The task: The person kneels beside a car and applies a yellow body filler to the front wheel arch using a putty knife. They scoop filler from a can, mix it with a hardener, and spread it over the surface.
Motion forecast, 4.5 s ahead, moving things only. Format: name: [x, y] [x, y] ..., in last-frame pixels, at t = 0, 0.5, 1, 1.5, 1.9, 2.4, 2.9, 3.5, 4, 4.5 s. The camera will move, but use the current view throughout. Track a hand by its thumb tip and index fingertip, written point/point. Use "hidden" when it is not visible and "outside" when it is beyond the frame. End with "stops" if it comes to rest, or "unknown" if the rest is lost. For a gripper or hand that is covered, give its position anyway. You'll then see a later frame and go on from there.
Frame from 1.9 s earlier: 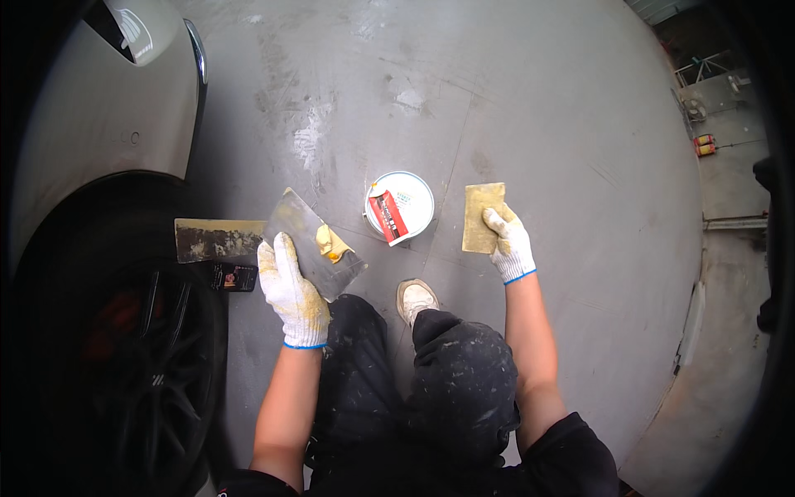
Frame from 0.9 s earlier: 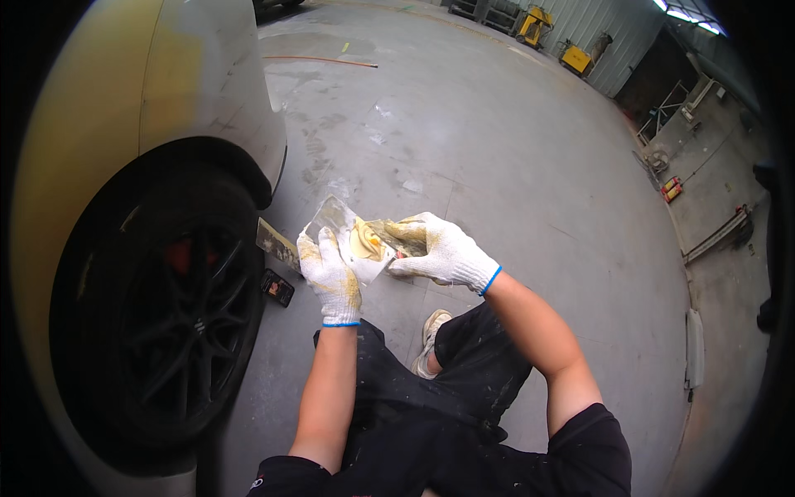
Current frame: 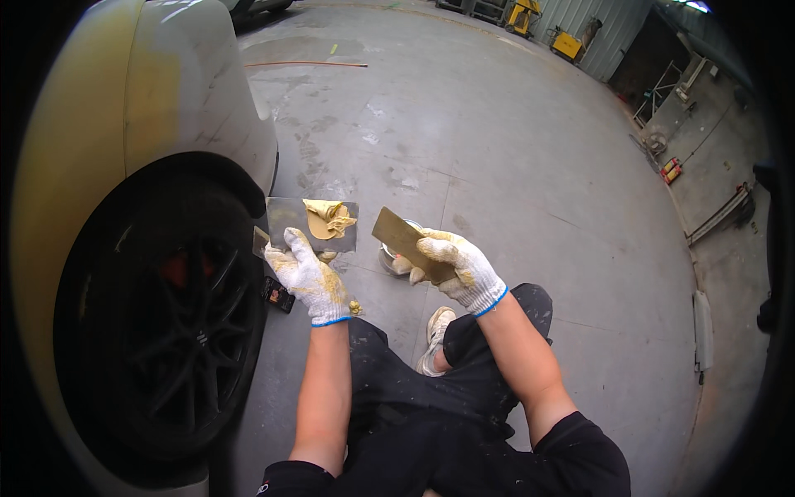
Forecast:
steel mixing plate with yellow filler: [312, 225] [339, 252] [352, 246] [342, 231] [358, 237] [325, 204] [333, 244] [361, 240] [365, 228] [323, 215]
yellow-stained putty spreader: [412, 245] [376, 243] [385, 237] [389, 221] [408, 238] [391, 238] [403, 227] [389, 237] [396, 242] [421, 241]
left hand: [288, 230]/[286, 227] [307, 247]/[306, 239] [325, 235]/[319, 224] [319, 224]/[314, 212] [339, 221]/[330, 213] [308, 225]/[295, 206] [308, 234]/[302, 224] [330, 228]/[327, 218] [339, 224]/[329, 211] [293, 223]/[292, 213]
right hand: [423, 244]/[398, 235] [386, 274]/[371, 236] [390, 268]/[385, 239] [391, 256]/[392, 224] [407, 259]/[400, 225] [416, 209]/[372, 220] [398, 252]/[398, 217] [398, 260]/[395, 230] [407, 263]/[402, 229] [433, 234]/[406, 229]

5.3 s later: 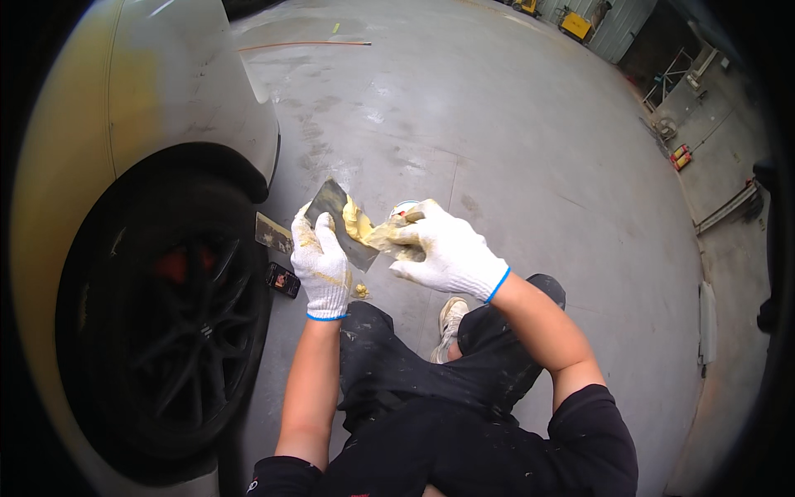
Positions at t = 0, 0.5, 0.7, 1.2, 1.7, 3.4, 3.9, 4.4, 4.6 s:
steel mixing plate with yellow filler: [343, 225] [346, 224] [356, 213] [349, 217] [346, 216] [360, 209] [319, 189] stops
yellow-stained putty spreader: [395, 235] [414, 231] [401, 229] [397, 224] [403, 218] [395, 211] [422, 221] [404, 206] [399, 206]
left hand: [326, 216]/[316, 201] [319, 214]/[314, 203] [336, 209]/[324, 193] [316, 208]/[314, 196] [330, 227]/[323, 203] [331, 199]/[325, 185] [284, 198]/[283, 186] [284, 190]/[278, 177] [286, 190]/[280, 177]
right hand: [403, 257]/[401, 226] [408, 249]/[409, 216] [407, 256]/[409, 221] [404, 240]/[403, 209] [433, 188]/[387, 193] [400, 252]/[395, 219] [444, 206]/[407, 206] [404, 248]/[405, 207] [400, 247]/[396, 207]

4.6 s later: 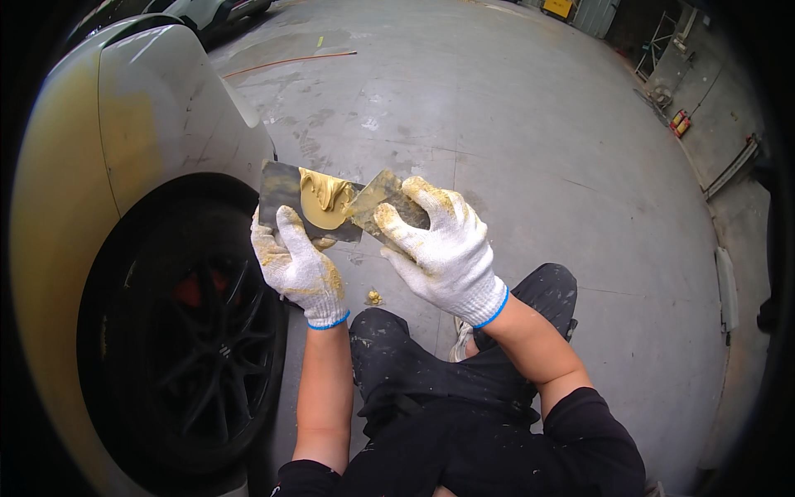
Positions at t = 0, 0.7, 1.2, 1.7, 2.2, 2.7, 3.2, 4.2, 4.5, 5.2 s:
steel mixing plate with yellow filler: [312, 201] [314, 202] [384, 252] [346, 220] [349, 221] [344, 229] [356, 231] [384, 223] [395, 220] [400, 223]
yellow-stained putty spreader: [389, 212] [386, 212] [419, 189] [397, 232] [393, 222] [395, 231] [401, 220] [424, 213] [431, 213] [457, 194]
left hand: [279, 211]/[273, 199] [285, 212]/[274, 199] [337, 222]/[353, 213] [319, 221]/[319, 210] [313, 218]/[316, 207] [323, 241]/[310, 219] [329, 230]/[325, 218] [359, 213]/[350, 203] [357, 210]/[355, 203] [382, 223]/[377, 213]
right hand: [395, 252]/[385, 214] [393, 252]/[383, 215] [411, 221]/[419, 181] [405, 260]/[400, 234] [402, 248]/[392, 218] [422, 197]/[375, 211] [406, 255]/[402, 222] [425, 251]/[419, 214] [440, 236]/[435, 205] [461, 205]/[441, 181]

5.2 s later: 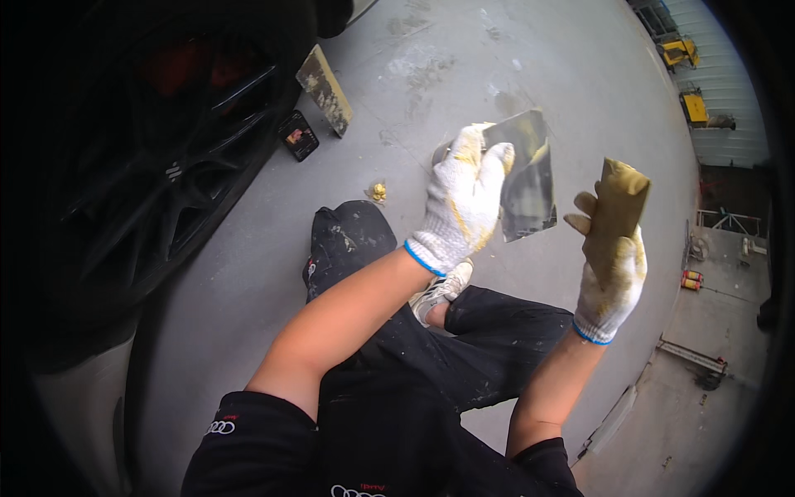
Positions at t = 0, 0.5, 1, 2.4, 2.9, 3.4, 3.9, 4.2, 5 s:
steel mixing plate with yellow filler: [522, 175] [515, 162] [502, 159] [457, 149] [430, 143] [432, 143] [445, 139] [453, 146] [452, 162]
yellow-stained putty spreader: [615, 221] [558, 234] [563, 229] [497, 229] [521, 194] [506, 210] [518, 213] [529, 196] [543, 179]
left hand: [505, 156]/[503, 139] [504, 142]/[498, 117] [473, 118]/[467, 104] [423, 130]/[424, 130] [410, 117]/[406, 105] [431, 113]/[420, 96] [439, 109]/[425, 85] [443, 110]/[443, 101] [416, 127]/[424, 110]
right hand: [618, 242]/[604, 186] [544, 253]/[562, 213] [557, 250]/[562, 209] [510, 228]/[514, 188] [511, 224]/[533, 170] [501, 240]/[508, 183] [506, 238]/[511, 191] [514, 233]/[524, 174] [532, 232]/[534, 173]

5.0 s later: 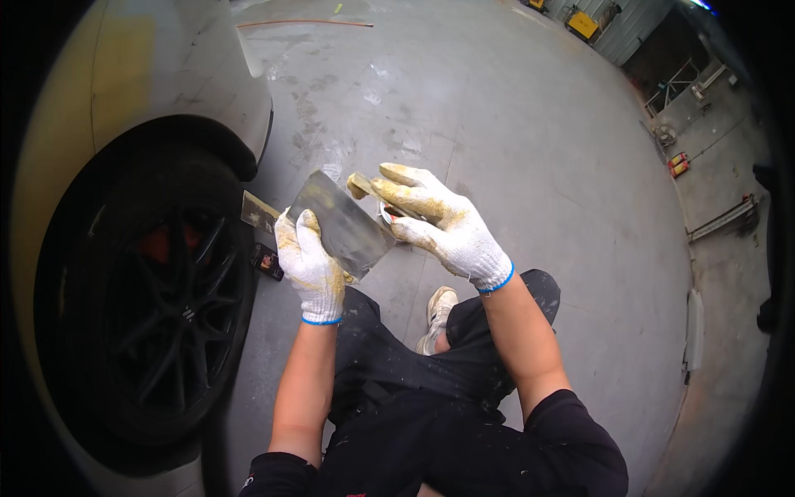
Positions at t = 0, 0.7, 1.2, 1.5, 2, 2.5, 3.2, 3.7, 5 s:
steel mixing plate with yellow filler: [340, 225] [335, 213] [306, 181] [332, 222] [330, 207] [333, 212] [381, 229] [267, 294] [234, 449]
yellow-stained putty spreader: [383, 199] [396, 226] [396, 223] [384, 185] [400, 210] [432, 226] [453, 230] [347, 289] [253, 397]
left hand: [305, 218]/[307, 205] [316, 200]/[311, 188] [281, 196]/[271, 184] [300, 217]/[298, 202] [310, 195]/[305, 182] [304, 196]/[305, 185] [354, 214]/[349, 201] [239, 299]/[226, 287] [221, 465]/[206, 463]
right hand: [396, 235]/[380, 199] [392, 253]/[382, 218] [424, 192]/[375, 197] [398, 218]/[377, 191] [395, 235]/[394, 202] [427, 252]/[422, 219] [454, 257]/[452, 219] [370, 310]/[330, 279] [284, 408]/[238, 393]

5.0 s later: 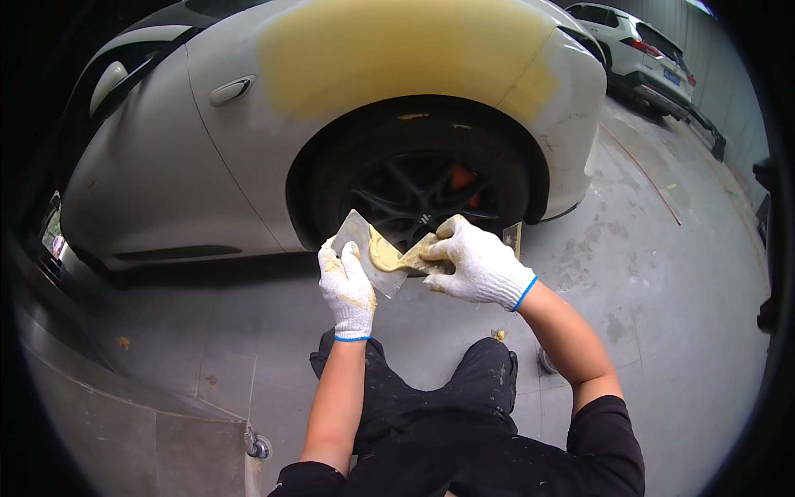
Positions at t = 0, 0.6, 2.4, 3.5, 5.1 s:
steel mixing plate with yellow filler: [370, 253] [341, 236] [243, 174] [251, 178] [236, 150]
yellow-stained putty spreader: [427, 255] [439, 247] [283, 25] [286, 99] [289, 25]
left hand: [356, 243]/[350, 234] [310, 236]/[311, 230] [223, 172]/[229, 162] [230, 174]/[238, 164] [213, 149]/[220, 143]
right hand: [427, 276]/[424, 245] [449, 248]/[425, 240] [301, 21]/[289, 19] [290, 116]/[278, 102] [302, 25]/[290, 24]

